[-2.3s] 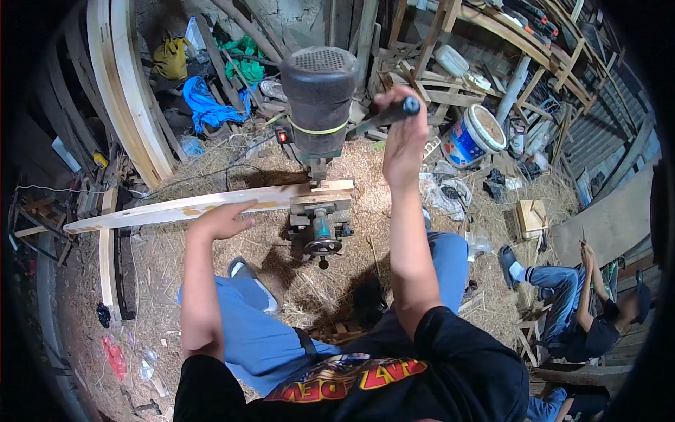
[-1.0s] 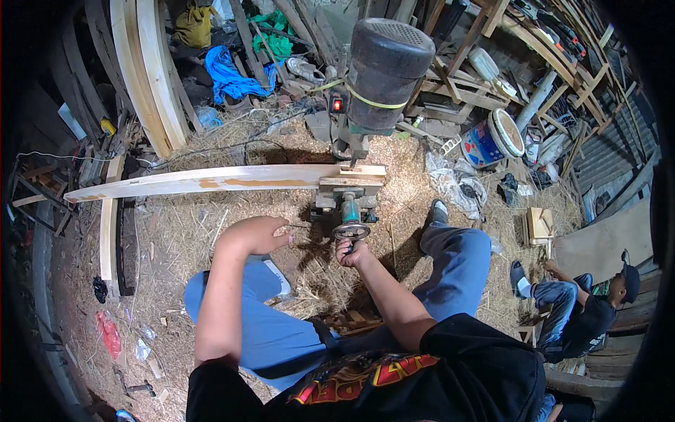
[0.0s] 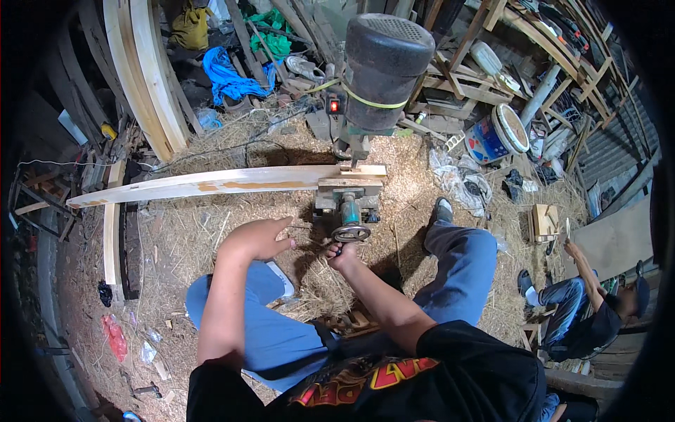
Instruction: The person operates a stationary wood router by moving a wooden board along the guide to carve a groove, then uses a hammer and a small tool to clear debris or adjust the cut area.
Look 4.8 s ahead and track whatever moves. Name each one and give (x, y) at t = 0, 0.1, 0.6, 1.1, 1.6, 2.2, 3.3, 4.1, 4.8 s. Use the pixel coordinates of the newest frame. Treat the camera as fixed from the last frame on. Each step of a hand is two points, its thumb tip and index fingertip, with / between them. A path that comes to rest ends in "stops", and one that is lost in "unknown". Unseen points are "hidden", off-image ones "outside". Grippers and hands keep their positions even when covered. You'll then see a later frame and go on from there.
green feed lever with black grip: hidden hidden hidden outside (432, 31) (468, 89) (507, 115) (494, 121) (451, 50)
left hand: (293, 244)/(289, 218) (293, 245)/(290, 219) (323, 212)/(330, 186) (404, 102)/(411, 52) (397, 60)/(398, 37) (372, 102)/(370, 56) (361, 114)/(373, 72) (340, 135)/(347, 107) (321, 219)/(319, 210)
right hand: (342, 233)/(340, 239) (342, 235)/(341, 240) (394, 194)/(389, 196) outside outside (446, 62)/(440, 57) (477, 133)/(475, 163) (500, 157)/(467, 169) (455, 73)/(454, 52)

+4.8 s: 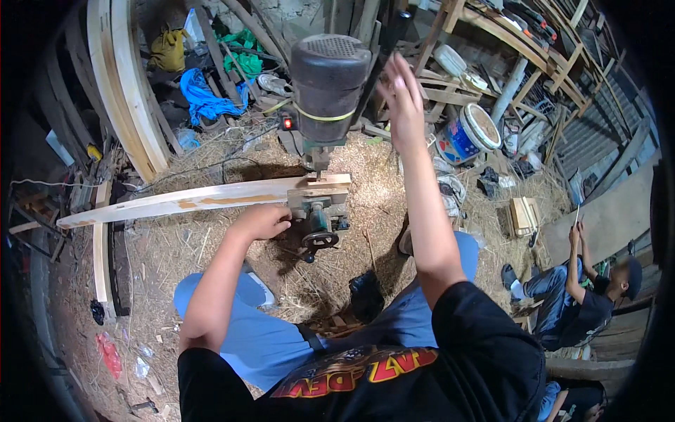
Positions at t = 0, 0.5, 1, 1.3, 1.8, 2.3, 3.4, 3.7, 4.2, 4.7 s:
green feed lever with black grip: (382, 58) (375, 49) (375, 49) (375, 49) (375, 49) (375, 49) (385, 66) (398, 109) (398, 111) (396, 136)
black table crank handle: (309, 256) (308, 260) (304, 259) (303, 258) (296, 259) (300, 260) stops
left hand: (288, 227)/(287, 220) (270, 246)/(270, 229) (259, 251)/(265, 236) (251, 247)/(264, 232) (247, 246)/(258, 232) (258, 248)/(262, 232) (343, 81)/(340, 55) (338, 90)/(341, 53) (322, 127)/(327, 81) (305, 126)/(326, 85)
right hand: (398, 78)/(399, 59) (326, 255)/(309, 256) (318, 242)/(315, 246) (316, 243)/(316, 247) (312, 248)/(308, 251) (315, 251)/(310, 253) outside/(385, 21) (410, 41)/(404, 83) (402, 103)/(398, 132) (399, 156)/(402, 176)

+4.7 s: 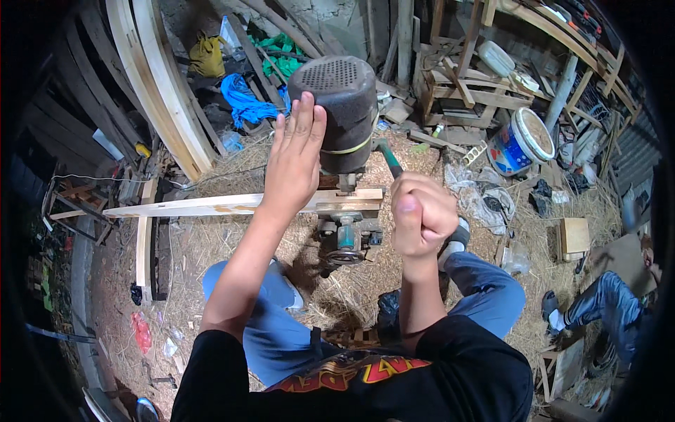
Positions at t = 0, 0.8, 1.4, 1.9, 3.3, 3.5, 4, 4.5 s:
green feed lever with black grip: (393, 165) (391, 127) (410, 41) stops
black table crank handle: (325, 271) (325, 271) (325, 271) (320, 273) (311, 266) (308, 264) (311, 265) (315, 268)
left hand: (310, 147)/(322, 102) (296, 253)/(302, 231) (278, 254)/(284, 231) (266, 267)/(267, 245) (273, 262)/(273, 242) (273, 259)/(274, 238) (278, 266)/(280, 245) (318, 243)/(323, 223)
right hand: (393, 192)/(401, 213) (424, 78)/(407, 95) (386, 235)/(385, 235) (343, 254)/(335, 257) (334, 261)/(330, 265) (335, 260)/(329, 264) (333, 261)/(326, 263) (388, 230)/(385, 232)

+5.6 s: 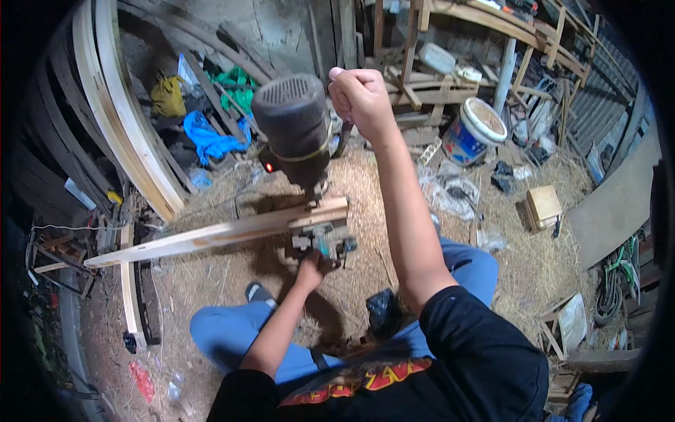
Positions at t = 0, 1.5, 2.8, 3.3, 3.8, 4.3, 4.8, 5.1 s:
green feed lever with black grip: (346, 129) (344, 158) (340, 84) stops
left hand: (330, 263)/(320, 263) (328, 265)/(322, 258) (316, 275)/(306, 259) (311, 276)/(305, 281) stops
right hand: (331, 72)/(347, 104) (358, 178)/(367, 186) (339, 117)/(347, 92) (334, 269)/(335, 257) (335, 269)/(335, 259) (336, 265)/(337, 260) stops

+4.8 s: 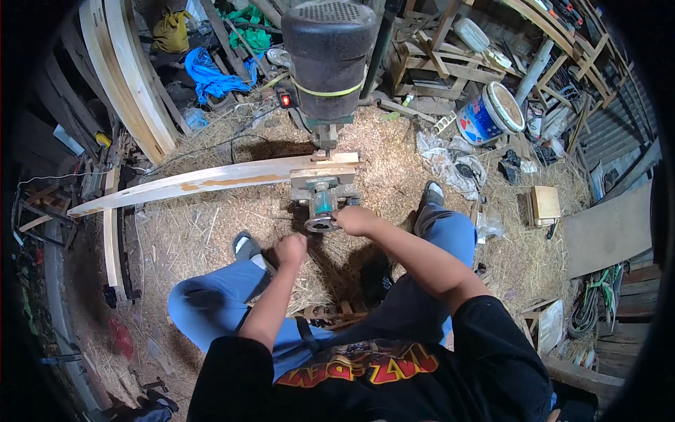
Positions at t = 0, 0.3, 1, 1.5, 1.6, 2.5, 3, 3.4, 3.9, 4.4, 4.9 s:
green feed lever with black grip: (383, 37) (383, 37) (383, 37) (383, 37) (383, 37) (383, 37) (389, 31) (393, 75) (402, 103) (398, 114) (398, 90)
left hand: (304, 236)/(300, 243) (304, 235)/(300, 241) (300, 235)/(296, 242) (299, 234)/(294, 242) (302, 236)/(298, 247) (340, 46)/(331, 21) (329, 46)/(328, 23) (328, 58)/(326, 33) (339, 62)/(329, 34) (336, 68)/(335, 33) (306, 249)/(292, 238)
right hand: (338, 223)/(339, 222) (337, 223)/(339, 222) (337, 224)/(339, 221) (336, 225)/(338, 220) (338, 225)/(340, 220) (399, 54)/(393, 59) outside (398, 61)/(388, 84) (419, 107)/(416, 136) (419, 111)/(417, 145) (451, 83)/(408, 73)

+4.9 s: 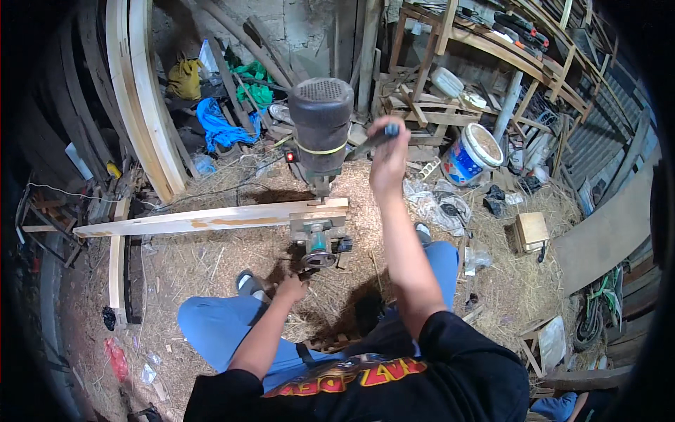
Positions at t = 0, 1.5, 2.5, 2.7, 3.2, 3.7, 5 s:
green feed lever with black grip: (374, 140) (359, 97) stops
right hand: (410, 131)/(380, 127) (326, 259)/(330, 257) (325, 259)/(330, 257) (325, 259)/(329, 257) (327, 259)/(330, 258) (352, 269)/(359, 266) (355, 271)/(358, 269)

